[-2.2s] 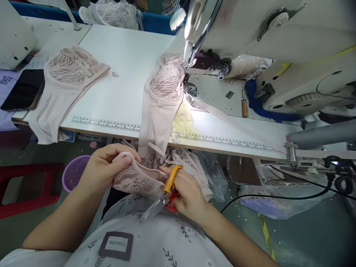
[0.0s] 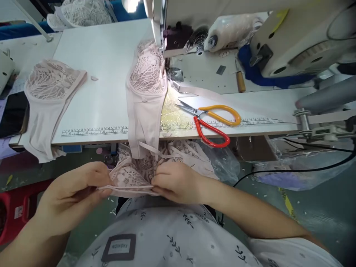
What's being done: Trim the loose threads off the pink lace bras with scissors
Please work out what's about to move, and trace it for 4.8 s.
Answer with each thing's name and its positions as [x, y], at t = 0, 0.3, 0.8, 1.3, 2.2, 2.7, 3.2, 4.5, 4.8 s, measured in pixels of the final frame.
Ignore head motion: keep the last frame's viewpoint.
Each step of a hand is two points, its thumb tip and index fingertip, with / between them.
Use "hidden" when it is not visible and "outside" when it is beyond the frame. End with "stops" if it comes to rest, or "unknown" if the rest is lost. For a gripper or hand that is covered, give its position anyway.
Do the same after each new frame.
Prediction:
pink lace bra piece: [132, 184] [136, 198] [133, 199] [134, 189] [133, 194] [130, 198] [137, 195] [155, 187] [159, 185]
left hand: [109, 195]/[113, 194] [112, 197]/[115, 201] [109, 191]/[111, 197] [105, 193]/[108, 196] [95, 212]/[98, 207] unknown
right hand: [154, 187]/[155, 189] [165, 209]/[167, 216] [165, 208]/[167, 216] [156, 205]/[157, 192] [168, 196]/[175, 205] [170, 199]/[157, 199] [169, 185]/[160, 190] [163, 184]/[161, 183] [189, 174]/[183, 173]

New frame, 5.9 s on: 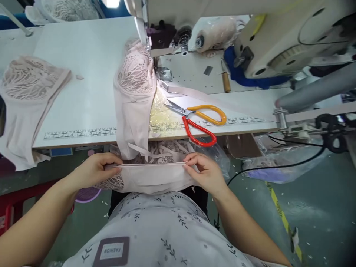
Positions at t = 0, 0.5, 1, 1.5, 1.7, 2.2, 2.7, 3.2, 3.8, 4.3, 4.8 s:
scissors with red and yellow handles: [192, 118] [192, 118] [192, 118] [192, 118] [192, 118] [192, 118] [192, 118] [189, 118] [191, 181] [188, 187] [189, 184]
pink lace bra piece: [142, 178] [143, 181] [137, 176] [137, 173] [142, 175] [134, 171] [134, 169] [131, 173] [123, 175] [124, 172] [126, 171]
left hand: [121, 166]/[124, 168] [115, 173]/[121, 175] [115, 169]/[119, 170] [122, 155]/[123, 159] [126, 167]/[123, 170] [167, 172]/[168, 178] [170, 173]/[172, 173] [166, 167]/[165, 171] [161, 163]/[162, 172] [158, 159]/[160, 166] [159, 160]/[162, 168]
right hand: [185, 165]/[187, 168] [186, 175]/[188, 178] [181, 166]/[180, 164] [176, 161]/[177, 160] [176, 166]/[179, 166] [174, 176]/[175, 166] [174, 173]/[177, 171] [209, 129]/[202, 119] [186, 222]/[194, 186] [184, 221]/[196, 194] [183, 199]/[200, 194]

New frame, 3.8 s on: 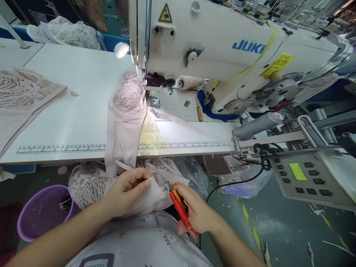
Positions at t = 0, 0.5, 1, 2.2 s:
scissors with red and yellow handles: [176, 197] [173, 204] [174, 201] [191, 192]
pink lace bra piece: [114, 193] [115, 190] [117, 189] [128, 201]
left hand: [151, 180]/[152, 189] [148, 176]/[149, 183] [149, 177]/[151, 185] [81, 206]/[84, 203]
right hand: [171, 239]/[179, 203] [170, 238]/[180, 212] [169, 216]/[183, 211] [184, 190]/[189, 192]

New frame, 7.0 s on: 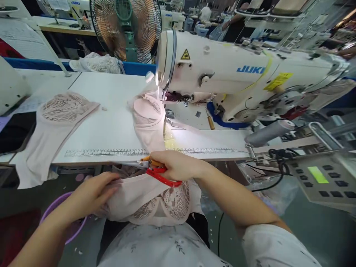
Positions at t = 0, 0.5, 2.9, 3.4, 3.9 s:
scissors with red and yellow handles: [156, 168] [144, 158] [156, 195] [169, 201] [225, 199]
pink lace bra piece: [133, 194] [137, 193] [130, 196] [145, 212] [161, 208]
left hand: [122, 186]/[126, 179] [139, 173]/[134, 180] [135, 172]/[132, 181] [143, 205]/[147, 197] [139, 198]/[144, 199]
right hand: [159, 176]/[161, 169] [150, 168]/[156, 160] [147, 212]/[161, 204] [156, 215]/[168, 207] [204, 197]/[207, 202]

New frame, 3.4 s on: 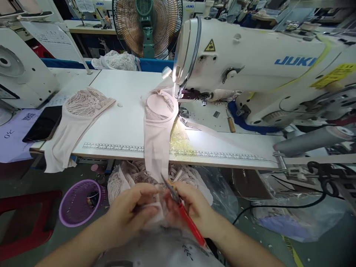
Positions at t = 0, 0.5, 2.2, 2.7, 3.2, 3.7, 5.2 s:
scissors with red and yellow handles: [179, 204] [244, 212] [191, 203] [200, 210] [202, 206] [188, 173] [168, 212]
pink lace bra piece: [153, 211] [169, 209] [157, 214] [161, 209] [164, 212] [173, 218] [145, 203]
left hand: [152, 204]/[156, 197] [148, 195]/[153, 197] unknown
right hand: [164, 216]/[177, 210] [218, 205]/[222, 212] [189, 208]/[200, 208] [192, 209]/[198, 213] [187, 204]/[194, 205] [168, 185]/[174, 179] [169, 218]/[177, 211]

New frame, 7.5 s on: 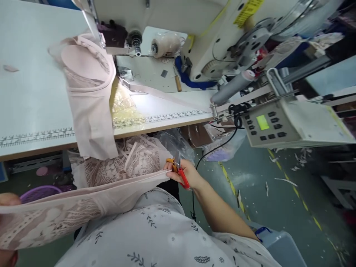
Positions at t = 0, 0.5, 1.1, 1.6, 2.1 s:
scissors with red and yellow handles: [178, 169] [184, 159] [182, 163] [139, 160] [136, 158]
pink lace bra piece: [89, 208] [101, 192] [111, 185] [100, 190] [91, 189]
right hand: [165, 178]/[170, 173] [166, 164]/[176, 159] [171, 164]/[176, 161] [125, 180]/[145, 160] [121, 172]/[145, 160]

